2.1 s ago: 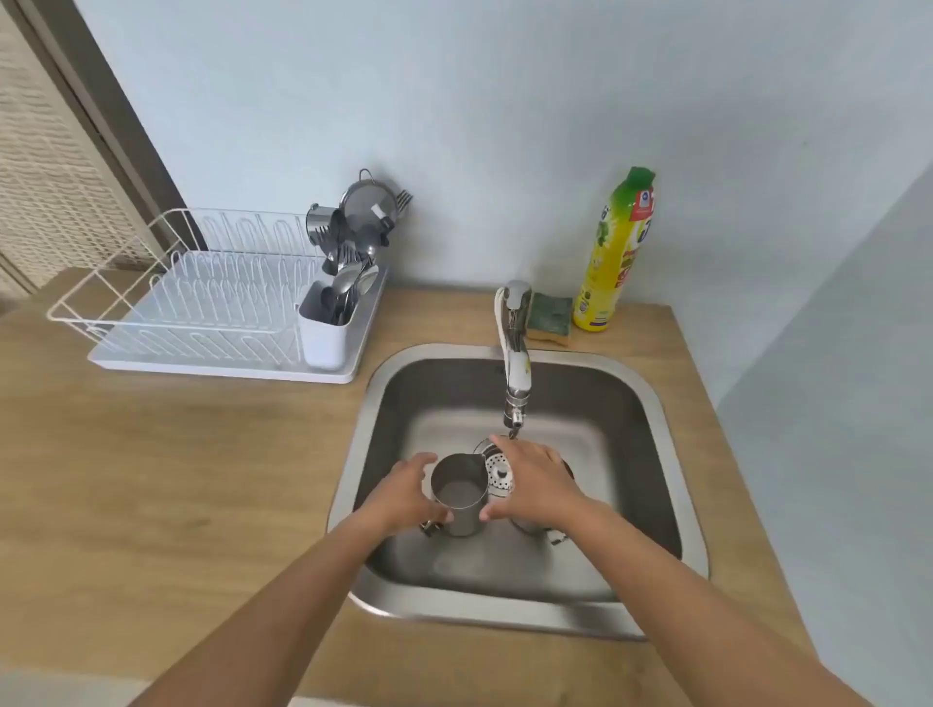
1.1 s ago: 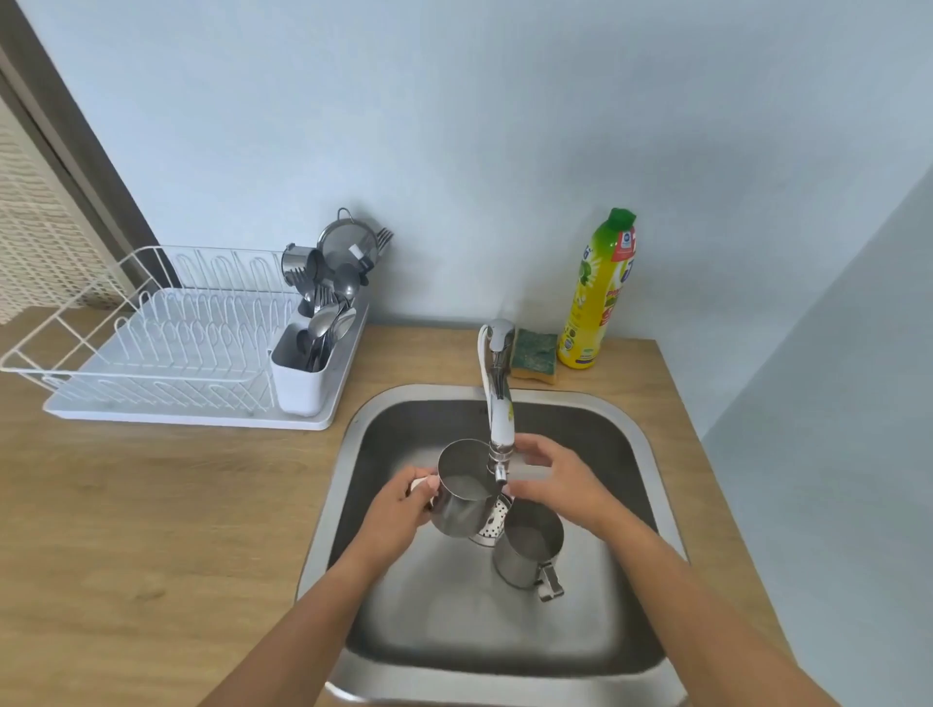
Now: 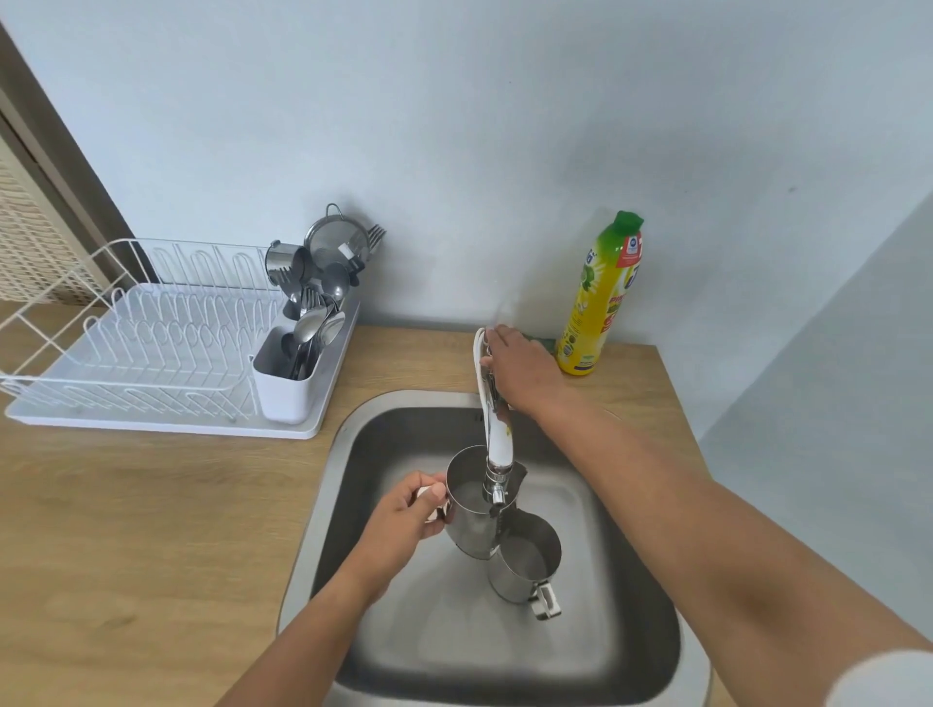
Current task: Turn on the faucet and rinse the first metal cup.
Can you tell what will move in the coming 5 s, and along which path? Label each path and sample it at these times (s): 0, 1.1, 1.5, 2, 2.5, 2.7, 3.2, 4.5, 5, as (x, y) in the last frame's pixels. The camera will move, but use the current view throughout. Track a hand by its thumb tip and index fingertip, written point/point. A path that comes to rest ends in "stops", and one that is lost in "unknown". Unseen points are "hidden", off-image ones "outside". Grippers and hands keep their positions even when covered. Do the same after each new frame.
steel pitcher cup with handle: (480, 501) (480, 511) (482, 513) (481, 514) (480, 517) (477, 519) (480, 533) (497, 531) (489, 524)
steel pitcher cup with handle: (525, 557) (525, 557) (525, 557) (525, 557) (525, 557) (526, 556) (546, 538) (573, 521) (573, 521)
left hand: (441, 485)/(449, 502) (440, 501)/(446, 519) (443, 504)/(448, 521) (443, 504)/(446, 522) (441, 507)/(443, 526) (438, 510)/(443, 528) (440, 518)/(445, 536) (459, 532)/(465, 538) (452, 535)/(458, 538)
right hand: (486, 356)/(492, 329) (494, 349)/(491, 329) (497, 349)/(492, 329) (502, 344)/(505, 323) (534, 581)/(553, 511) (502, 587)/(559, 516) (535, 559)/(562, 508) (488, 574)/(512, 505) (485, 566)/(506, 504)

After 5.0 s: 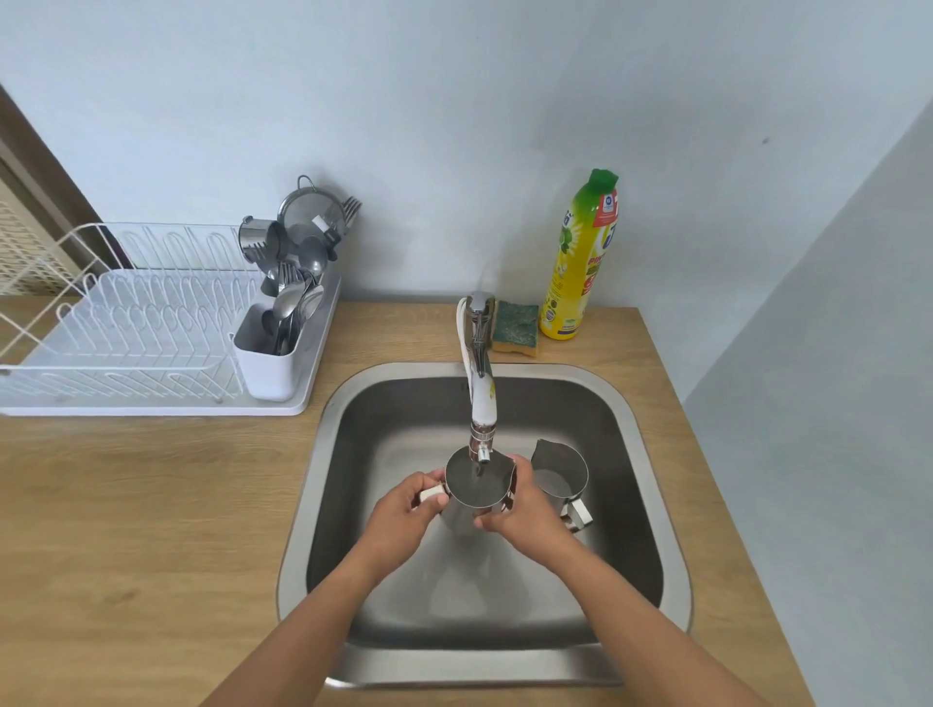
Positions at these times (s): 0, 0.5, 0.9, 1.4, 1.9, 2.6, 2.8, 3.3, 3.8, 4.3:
steel pitcher cup with handle: (478, 485) (474, 517) (473, 527) (478, 532) (497, 516) (443, 510) (475, 511) (481, 484) (477, 498) (483, 522)
left hand: (443, 498)/(448, 500) (438, 487)/(431, 500) (439, 490)/(430, 510) (444, 490)/(437, 513) (457, 508)/(456, 512) (423, 475)/(419, 486) (432, 492)/(433, 503) (446, 490)/(441, 495) (443, 496)/(440, 504) (438, 488)/(443, 502)
right hand: (476, 524)/(494, 466) (471, 514)/(493, 484) (472, 494)/(488, 512) (474, 489)/(489, 518) (485, 537)/(515, 471) (465, 526)/(477, 476) (477, 517)/(492, 462) (476, 516)/(493, 450) (475, 521)/(493, 460) (481, 509)/(499, 476)

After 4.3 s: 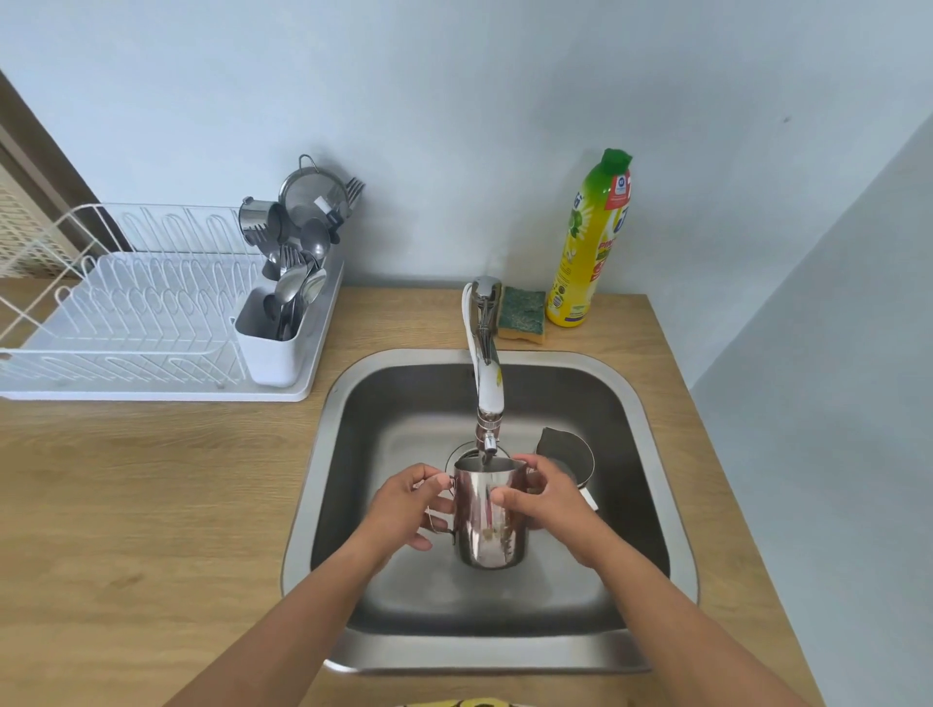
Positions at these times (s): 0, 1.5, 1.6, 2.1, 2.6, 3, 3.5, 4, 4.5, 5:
steel pitcher cup with handle: (488, 510) (503, 493) (500, 488) (485, 452) (444, 486) (480, 508) (476, 474) (481, 480) (486, 464) (484, 481)
left hand: (443, 476)/(448, 489) (460, 486)/(462, 489) (458, 485)/(460, 485) (453, 476)/(453, 472) (418, 461)/(416, 470) (436, 492)/(440, 499) (440, 467)/(438, 473) (441, 476)/(437, 482) (445, 465)/(445, 473) (441, 468)/(442, 477)
right hand: (487, 497)/(504, 464) (493, 519)/(520, 450) (492, 517)/(517, 449) (482, 493)/(507, 434) (459, 524)/(468, 479) (482, 531)/(499, 482) (488, 518)/(500, 459) (489, 502)/(497, 445) (494, 492)/(506, 434) (490, 490)/(502, 440)

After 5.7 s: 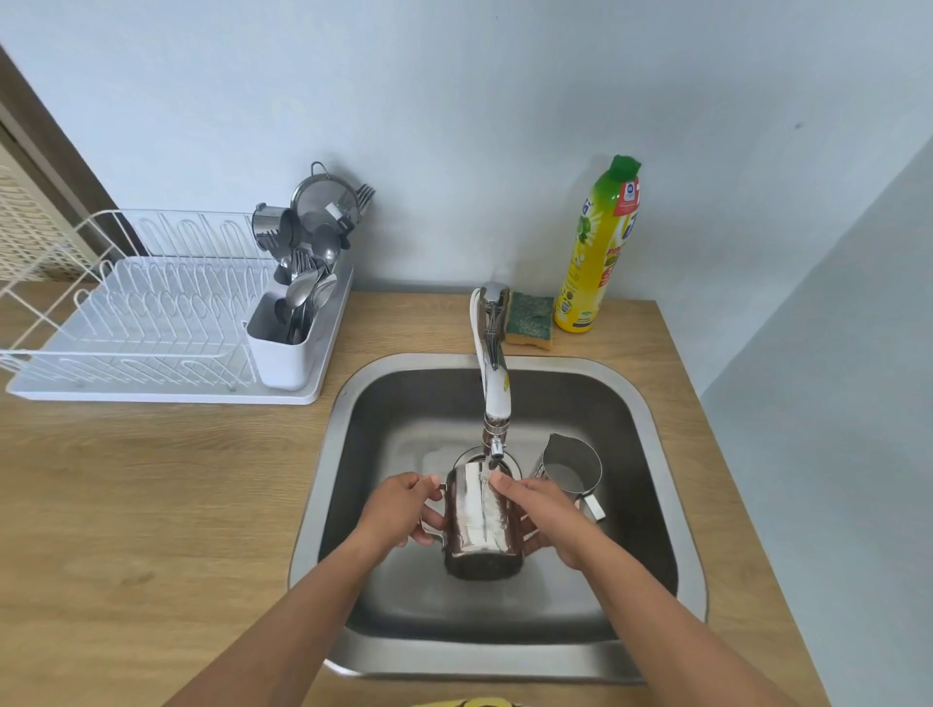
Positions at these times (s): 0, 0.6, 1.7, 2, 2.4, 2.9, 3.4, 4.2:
steel pitcher cup with handle: (483, 519) (489, 516) (485, 458) (448, 485) (489, 524) (477, 486) (483, 487) (483, 507)
left hand: (433, 477)/(436, 501) (443, 479)/(443, 501) (448, 476)/(451, 470) (427, 460)/(424, 469) (441, 490)/(444, 498) (442, 477)/(439, 483) stops
right hand: (488, 476)/(495, 505) (488, 474)/(500, 494) (480, 502)/(500, 433) (455, 523)/(473, 465) (487, 535)/(508, 478) (490, 520)/(502, 457) (494, 517)/(503, 452) (484, 501)/(504, 462)

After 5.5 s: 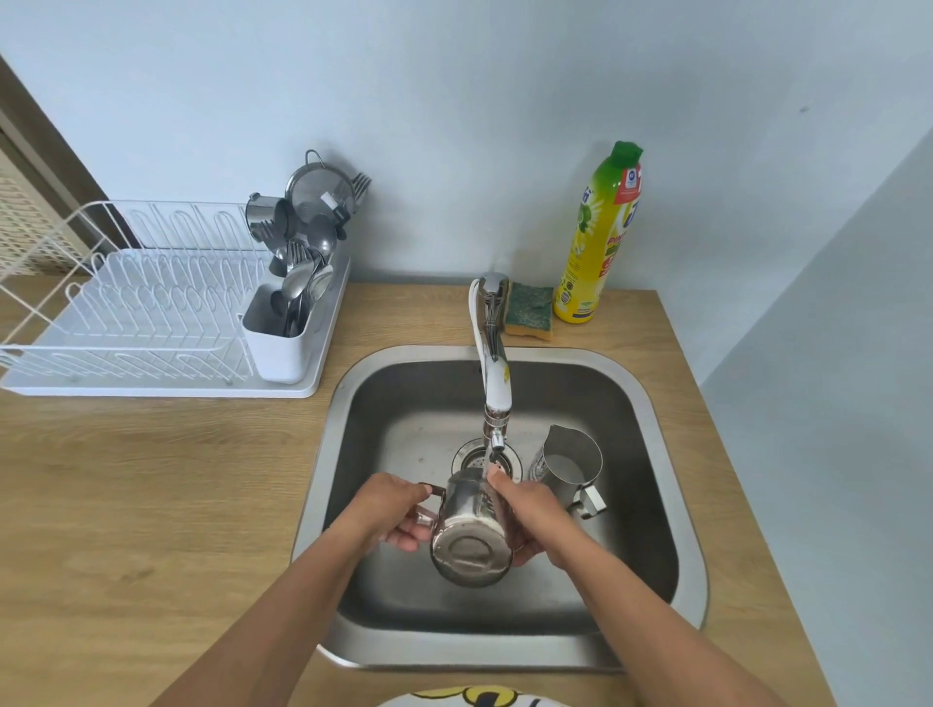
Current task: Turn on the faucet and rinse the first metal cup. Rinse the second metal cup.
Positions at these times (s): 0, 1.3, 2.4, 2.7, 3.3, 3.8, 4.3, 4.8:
steel pitcher cup with handle: (472, 528) (411, 429) (416, 435) stops
steel pitcher cup with handle: (567, 465) (560, 462) (486, 482) (497, 482) (484, 496) (483, 488) (483, 518) (484, 525)
left hand: (427, 493)/(425, 505) (410, 477)/(398, 477) (487, 522)/(470, 449) (491, 520)/(479, 455) (497, 513)/(467, 458) (493, 516)/(463, 459) (487, 486)/(457, 478) (468, 474)/(466, 512)
right hand: (487, 468)/(491, 510) (578, 483)/(569, 502) (534, 489)/(519, 500) (536, 485)/(529, 494) (534, 479)/(524, 492) (529, 477)/(519, 487) (532, 473)/(527, 486) (527, 483)/(527, 506)

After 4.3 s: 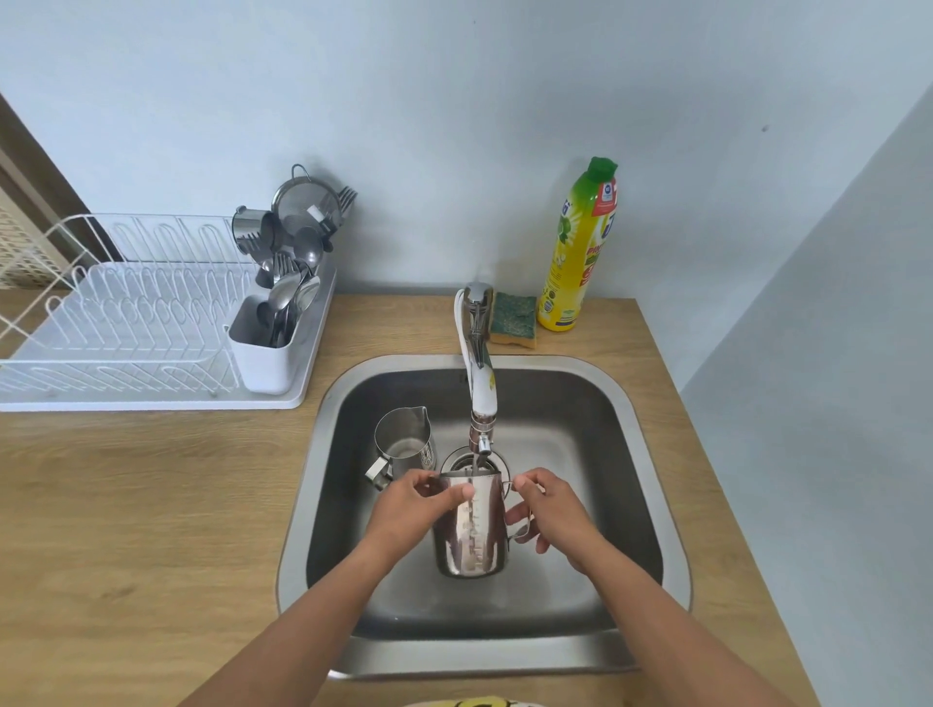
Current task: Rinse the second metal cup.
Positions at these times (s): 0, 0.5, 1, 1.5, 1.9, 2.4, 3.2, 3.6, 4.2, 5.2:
steel pitcher cup with handle: (471, 522) (472, 530) (497, 531) (500, 475) (480, 458) (453, 501) (509, 487) (482, 490) (476, 485) (471, 528)
left hand: (475, 491)/(445, 486) (456, 481)/(454, 519) (475, 511)/(470, 502) (488, 516)/(471, 457) (475, 494)/(459, 433) (473, 496)/(438, 447) (494, 520)/(477, 471) (476, 514)/(457, 469) (470, 504)/(452, 459) (452, 477)/(456, 502)
right hand: (519, 478)/(514, 491) (515, 489)/(514, 511) (528, 478)/(531, 499) (547, 479)/(543, 488) (529, 469)/(521, 476) (497, 482)/(489, 493) (555, 480)/(555, 492) (531, 476)/(529, 484) (525, 475)/(521, 482) (515, 479)/(514, 508)

